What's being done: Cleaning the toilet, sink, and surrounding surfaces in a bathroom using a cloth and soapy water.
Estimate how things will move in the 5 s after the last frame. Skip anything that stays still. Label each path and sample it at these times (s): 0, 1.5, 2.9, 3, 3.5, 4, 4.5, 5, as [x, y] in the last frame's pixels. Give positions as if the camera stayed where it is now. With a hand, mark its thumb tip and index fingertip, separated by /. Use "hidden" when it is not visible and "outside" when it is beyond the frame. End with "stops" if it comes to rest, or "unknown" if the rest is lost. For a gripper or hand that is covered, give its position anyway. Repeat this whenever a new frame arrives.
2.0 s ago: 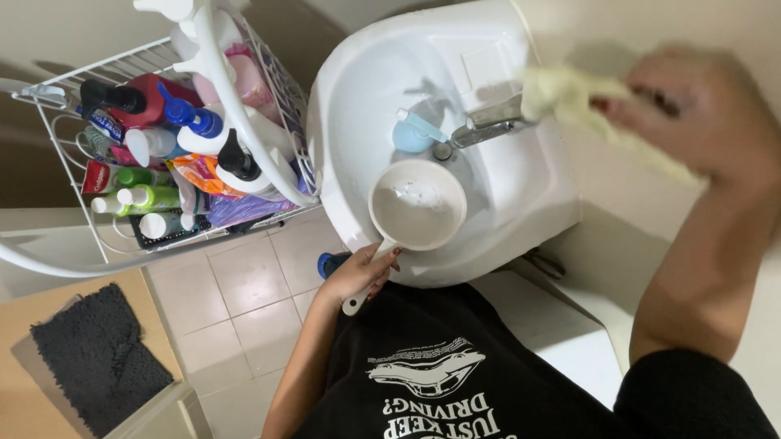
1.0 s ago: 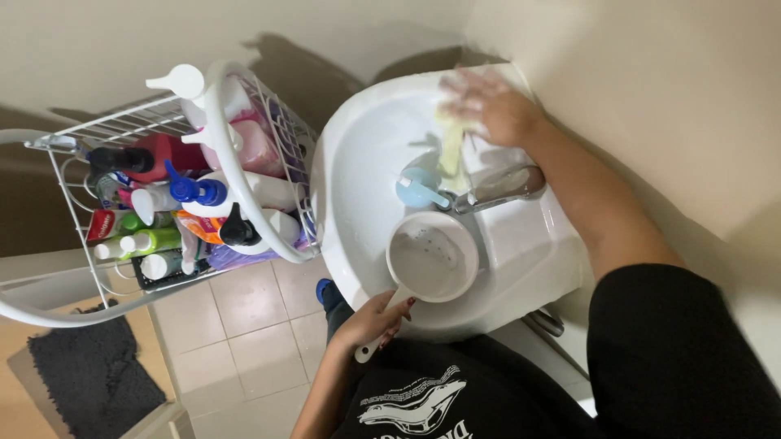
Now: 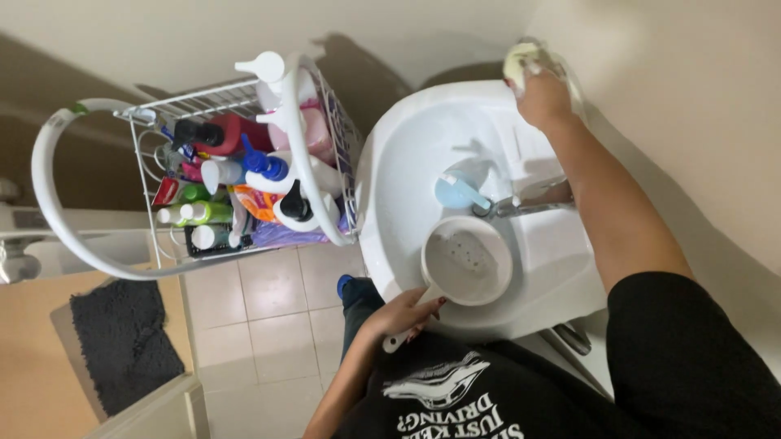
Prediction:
white plastic water dipper: [464, 265] [349, 332] [345, 334] [345, 336] [358, 329] [370, 318] [386, 290] [406, 288]
pale yellow cloth: [524, 63] [398, 208] [371, 215] [396, 254] [411, 218] [422, 236] [463, 288] [469, 281]
left hand: [439, 301]/[437, 312] [323, 391]/[330, 398] [317, 399]/[328, 406] [316, 398]/[325, 404] [323, 385]/[329, 395] [336, 373]/[343, 383] [352, 344]/[359, 355] [379, 337]/[382, 343]
right hand: [513, 79]/[529, 67] [390, 228]/[397, 205] [371, 232]/[363, 212] [391, 271]/[390, 256] [398, 252]/[402, 227] [411, 266]/[428, 232] [460, 300]/[458, 288] [460, 289]/[466, 266]

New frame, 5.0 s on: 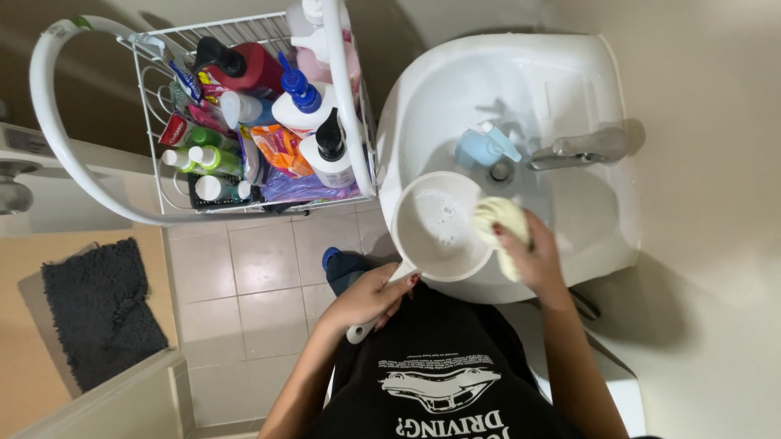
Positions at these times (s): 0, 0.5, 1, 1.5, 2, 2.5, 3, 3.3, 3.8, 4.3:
white plastic water dipper: [441, 230] [462, 236] [421, 251] [415, 273] [413, 260] [416, 263] [417, 263] [389, 288] [334, 302] [366, 292]
pale yellow cloth: [503, 228] [449, 244] [487, 229] [436, 147] [499, 198] [490, 223] [481, 252] [474, 271] [397, 261] [393, 217]
left hand: [413, 278]/[412, 288] [434, 281]/[427, 296] [386, 305]/[389, 310] [382, 326]/[391, 323] [380, 315]/[386, 315] [382, 316]/[390, 317] [385, 319]/[394, 305] [359, 353]/[369, 347] [336, 360]/[344, 370] [349, 360]/[356, 361]
right hand: [495, 234]/[498, 214] [442, 244]/[443, 209] [475, 232]/[477, 225] [424, 174]/[430, 145] [465, 222]/[490, 188] [444, 243]/[441, 211] [439, 260]/[443, 220] [471, 295]/[457, 260] [412, 277]/[391, 258] [391, 248]/[405, 218]

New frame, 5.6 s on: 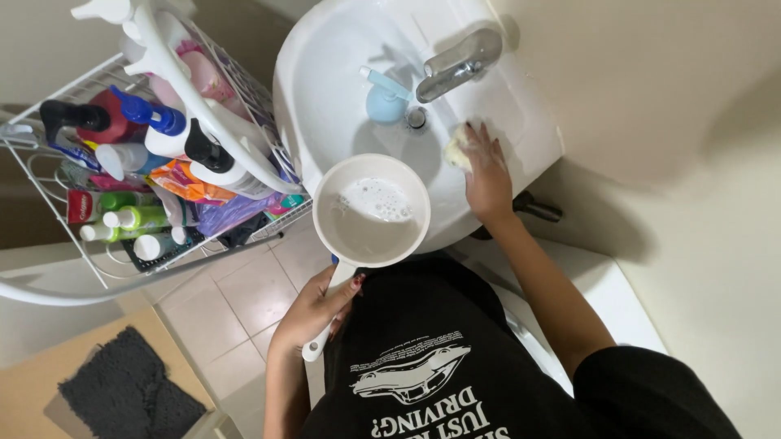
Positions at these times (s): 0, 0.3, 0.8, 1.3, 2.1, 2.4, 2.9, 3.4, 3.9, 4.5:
white plastic water dipper: [370, 216] [360, 211] [368, 218] [374, 214] [382, 212] [386, 212] [389, 208] [381, 213] [377, 211] [368, 207]
pale yellow cloth: [461, 149] [497, 167] [357, 219] [504, 154] [493, 158] [495, 88] [515, 109] [542, 149] [455, 187] [355, 201]
left hand: [357, 282]/[362, 279] [340, 274]/[347, 265] [336, 276]/[335, 278] [345, 270]/[347, 272] [357, 273]/[359, 276] [365, 274]/[367, 282] [370, 269]/[371, 282] [359, 275]/[361, 285] [357, 273]/[360, 281] [355, 270]/[358, 273]
right hand: [467, 166]/[468, 140] [496, 165]/[491, 145] [352, 249]/[345, 196] [525, 166]/[480, 119] [489, 178]/[489, 144] [491, 120]/[501, 83] [508, 147]/[515, 117] [530, 179]/[539, 160] [458, 180]/[461, 169] [369, 194]/[341, 184]

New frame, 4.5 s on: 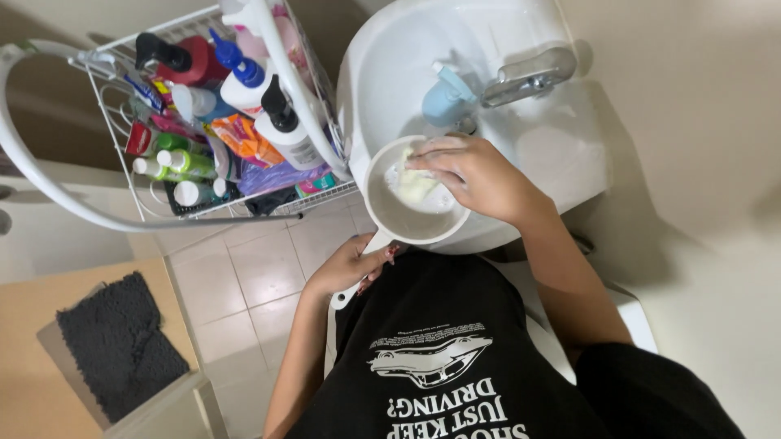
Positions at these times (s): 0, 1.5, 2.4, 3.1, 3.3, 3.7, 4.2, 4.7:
white plastic water dipper: [416, 195] [400, 183] [404, 177] [383, 205] [375, 215] [365, 209] [363, 210] [361, 216]
pale yellow cloth: [417, 180] [399, 185] [387, 184] [397, 103] [413, 30] [387, 104] [386, 121] [442, 166]
left hand: [391, 252]/[390, 257] [370, 236]/[369, 248] [370, 231]/[373, 247] [348, 259]/[356, 268] [340, 266]/[350, 274] [332, 262]/[338, 272] [332, 263]/[340, 275] [330, 269]/[337, 285]
right hand: [431, 176]/[409, 161] [417, 154]/[417, 136] [399, 207]/[393, 168] [384, 164]/[385, 124] [380, 64]/[404, 38] [391, 159]/[382, 137] [380, 164]/[379, 137] [408, 186]/[421, 162]

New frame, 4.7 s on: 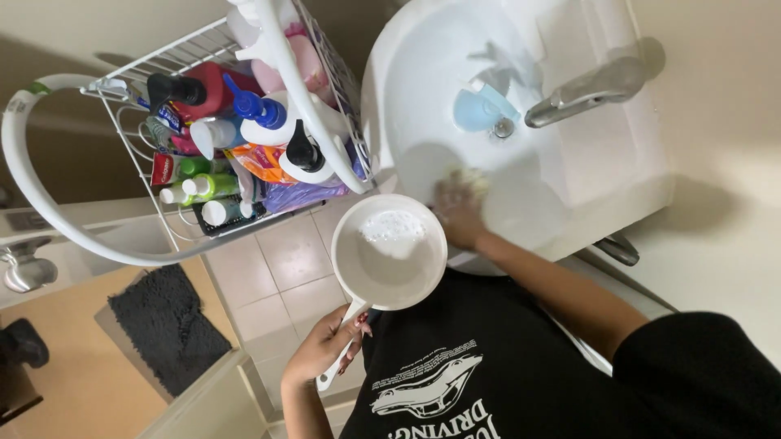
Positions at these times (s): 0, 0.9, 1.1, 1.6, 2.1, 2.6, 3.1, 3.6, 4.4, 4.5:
white plastic water dipper: [387, 256] [356, 284] [349, 289] [326, 291] [336, 284] [343, 268] [346, 285] [365, 272] [387, 254] [391, 249]
pale yellow cloth: [470, 184] [529, 235] [476, 232] [414, 212] [391, 98] [384, 119] [384, 28] [502, 184] [548, 197] [539, 219]
left hand: [358, 317]/[365, 330] [319, 342]/[325, 354] [310, 345]/[315, 356] [294, 350]/[299, 361] [309, 340]/[315, 351] [320, 325]/[326, 342] [324, 339]/[331, 355] [329, 324]/[337, 338] [350, 308]/[351, 323] [354, 306]/[355, 322]
right hand: [433, 208]/[446, 177] [496, 263]/[496, 241] [452, 245]/[464, 233] [396, 239]/[403, 211] [366, 135]/[376, 99] [379, 169]/[364, 142] [370, 68]/[362, 39] [452, 218]/[461, 190] [530, 226]/[547, 221] [538, 241]/[550, 236]

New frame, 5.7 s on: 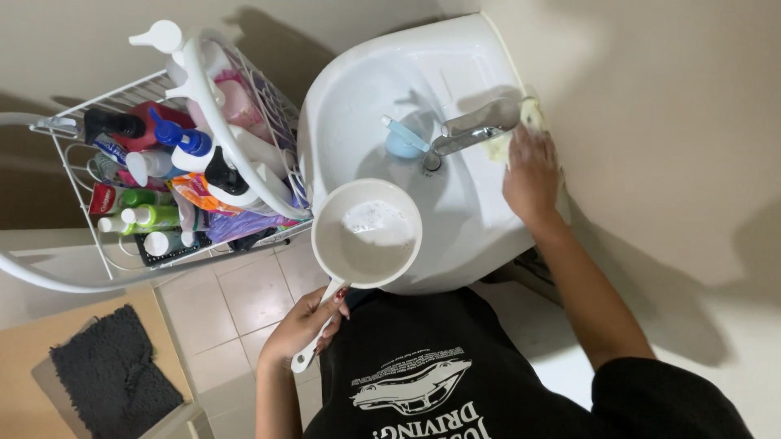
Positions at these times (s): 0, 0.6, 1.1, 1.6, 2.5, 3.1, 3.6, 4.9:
white plastic water dipper: [365, 238] [357, 214] [341, 212] [347, 208] [351, 223] [337, 243] [302, 287] outside
pale yellow cloth: [517, 132] [528, 127] [445, 48] [323, 59] [305, 109] [432, 22] [298, 286] outside
left hand: [339, 294]/[343, 314] [335, 269]/[339, 292] [324, 271]/[334, 289] [330, 264]/[339, 283] [334, 283]/[341, 296] [311, 304]/[318, 312] [248, 340]/[258, 334] outside
right hand: [510, 169]/[510, 139] [560, 124]/[557, 112] [452, 66]/[440, 24] [330, 60]/[334, 41] [314, 109]/[307, 93] [431, 16]/[443, 7] [305, 296]/[306, 269] outside

